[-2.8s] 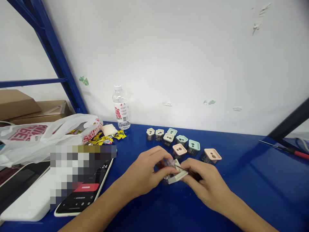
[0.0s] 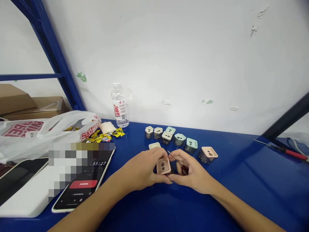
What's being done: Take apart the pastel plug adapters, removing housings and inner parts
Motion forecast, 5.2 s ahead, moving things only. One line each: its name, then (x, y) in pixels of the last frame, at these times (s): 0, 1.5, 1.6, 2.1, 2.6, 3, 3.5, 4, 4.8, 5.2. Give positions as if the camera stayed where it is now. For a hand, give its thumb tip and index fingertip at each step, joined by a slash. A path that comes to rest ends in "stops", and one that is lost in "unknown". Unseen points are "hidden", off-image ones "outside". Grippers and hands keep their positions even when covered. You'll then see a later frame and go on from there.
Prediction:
pink square two-hole lid: (163, 166) (166, 172) (166, 174) (166, 173) (165, 170) (164, 172) (164, 176) (164, 181) (160, 157) (163, 155)
smoky clear housing of pink unit: (173, 168) (174, 176) (174, 178) (173, 176) (173, 174) (170, 174) (169, 172) (170, 179) (168, 177) (170, 175)
small thin screwdriver: (177, 160) (177, 168) (177, 170) (177, 168) (176, 166) (173, 168) (172, 168) (173, 172) (174, 164) (176, 157)
left hand: (172, 184)/(167, 164) (159, 186)/(173, 174) (160, 185)/(173, 175) (163, 183)/(176, 162) (165, 181)/(172, 175) (161, 181)/(167, 174) (163, 182)/(168, 172) (167, 196)/(164, 177) (166, 164)/(169, 149) (165, 160)/(173, 143)
right hand: (169, 178)/(168, 162) (173, 179)/(171, 176) (173, 177)/(171, 178) (172, 172)/(164, 169) (172, 172)/(163, 168) (170, 175)/(161, 166) (169, 177)/(163, 169) (170, 191)/(163, 181) (172, 189)/(171, 169) (182, 161)/(182, 169)

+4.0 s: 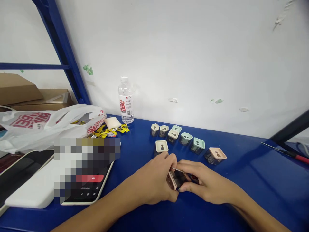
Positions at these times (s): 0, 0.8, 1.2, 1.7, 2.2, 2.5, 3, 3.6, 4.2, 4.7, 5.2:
pink square two-hole lid: (172, 180) (170, 156) (172, 153) (175, 157) (179, 161) (187, 173) (176, 161) (175, 161) (174, 159) stops
small thin screwdriver: (182, 171) (182, 163) (185, 156) (182, 162) (186, 167) (186, 166) (186, 165) (184, 167) stops
left hand: (176, 195)/(172, 175) (177, 163)/(179, 148) (175, 159)/(183, 142) (175, 165)/(186, 147) (177, 168)/(195, 151) (177, 174)/(204, 161) (180, 173)/(184, 148) (184, 181)/(183, 147) (183, 178)/(182, 146) stops
right hand: (179, 190)/(171, 180) (181, 188)/(178, 168) (192, 160)/(191, 169) (189, 166)/(189, 176) (190, 169)/(198, 182) (194, 171)/(194, 187) (191, 165)/(191, 175) (190, 167)/(188, 171) (189, 168)/(186, 171) (192, 168)/(185, 173) (192, 169)/(189, 178)

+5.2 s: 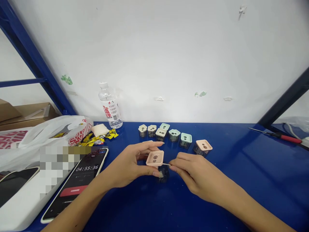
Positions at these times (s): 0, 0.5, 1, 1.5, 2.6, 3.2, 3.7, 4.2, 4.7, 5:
left hand: (162, 176)/(163, 145) (162, 179)/(164, 149) (162, 178)/(165, 151) (163, 179)/(165, 152) (164, 174)/(163, 152) (162, 179)/(163, 156) (162, 177)/(163, 156) (160, 177)/(162, 155) (160, 175)/(162, 152) (159, 173)/(161, 150)
right hand: (175, 166)/(173, 175) (173, 164)/(174, 169) (174, 166)/(175, 171) (172, 169)/(172, 168) (178, 167)/(171, 171) (174, 167)/(176, 170) (174, 167)/(177, 170) (173, 166)/(178, 169) (174, 165)/(175, 168) (174, 162)/(173, 166)

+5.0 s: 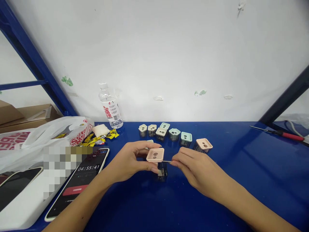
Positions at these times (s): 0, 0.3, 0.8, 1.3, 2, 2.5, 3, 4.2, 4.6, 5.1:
pink square two-hole lid: (155, 155) (155, 155) (156, 156) (156, 156) (156, 157) (159, 164) (164, 165) (162, 164) (157, 156) (158, 154)
small thin screwdriver: (168, 161) (168, 161) (168, 162) (167, 162) (173, 153) (170, 159) (172, 162) (175, 158) (173, 162) (170, 163)
left hand: (159, 172)/(161, 150) (160, 172)/(161, 150) (160, 174)/(162, 151) (159, 175)/(161, 151) (159, 169)/(153, 150) (159, 173)/(162, 152) (160, 174)/(169, 151) (161, 173)/(170, 149) (161, 172)/(166, 149) (161, 169)/(166, 147)
right hand: (174, 161)/(173, 165) (175, 161)/(174, 166) (175, 162)/(173, 169) (174, 163)/(175, 168) (181, 155)/(178, 161) (179, 161)/(173, 161) (179, 161)/(175, 163) (185, 160)/(178, 160) (181, 163)/(190, 173) (178, 166)/(187, 175)

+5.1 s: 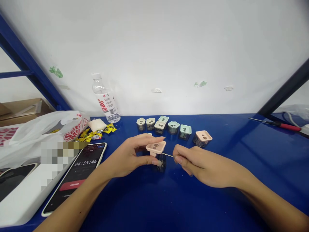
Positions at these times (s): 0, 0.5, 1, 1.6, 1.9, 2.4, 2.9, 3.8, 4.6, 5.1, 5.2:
pink square two-hole lid: (156, 147) (157, 148) (160, 152) (158, 150) stops
left hand: (159, 162)/(165, 139) (159, 163)/(164, 139) (161, 167)/(163, 145) stops
right hand: (177, 158)/(186, 167) (175, 159)/(181, 167) (171, 155)/(180, 168) (169, 164)/(181, 166) (169, 165)/(180, 167) (169, 164)/(181, 166) (168, 161)/(179, 167) (168, 162)/(173, 167) (168, 160)/(173, 165) (169, 160)/(175, 164) (170, 159)/(176, 163)

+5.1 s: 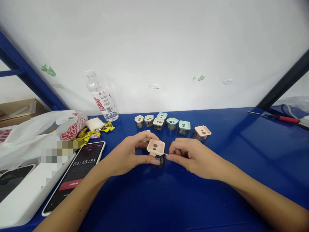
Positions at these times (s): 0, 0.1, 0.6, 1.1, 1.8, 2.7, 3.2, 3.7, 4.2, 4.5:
pink square two-hole lid: (155, 147) (155, 147) (155, 147) (158, 152) (155, 148) (163, 151) (166, 156) (163, 160) (159, 159) (155, 158)
smoky clear housing of pink unit: (160, 160) (160, 160) (160, 160) (160, 160) (160, 160) (155, 162) (158, 163) (160, 168) (154, 164) (150, 164)
small thin screwdriver: (166, 154) (167, 154) (172, 149) (167, 150) (169, 146) (158, 143) (158, 149) (183, 127) (205, 107) (192, 129)
left hand: (160, 163)/(159, 145) (159, 161)/(159, 144) (158, 159)/(159, 141) (157, 157)/(163, 139) (156, 143)/(155, 142) (148, 136)/(163, 136) (150, 144)/(160, 132) (174, 173)/(175, 149) (172, 172)/(169, 148) (166, 170)/(164, 152)
right hand: (168, 156)/(174, 160) (169, 155)/(174, 159) (178, 150)/(177, 156) (172, 153)/(165, 156) (169, 148)/(167, 152) (163, 145)/(171, 160) (164, 148)/(171, 166) (164, 155)/(169, 157) (205, 111)/(207, 123) (187, 130)/(188, 133)

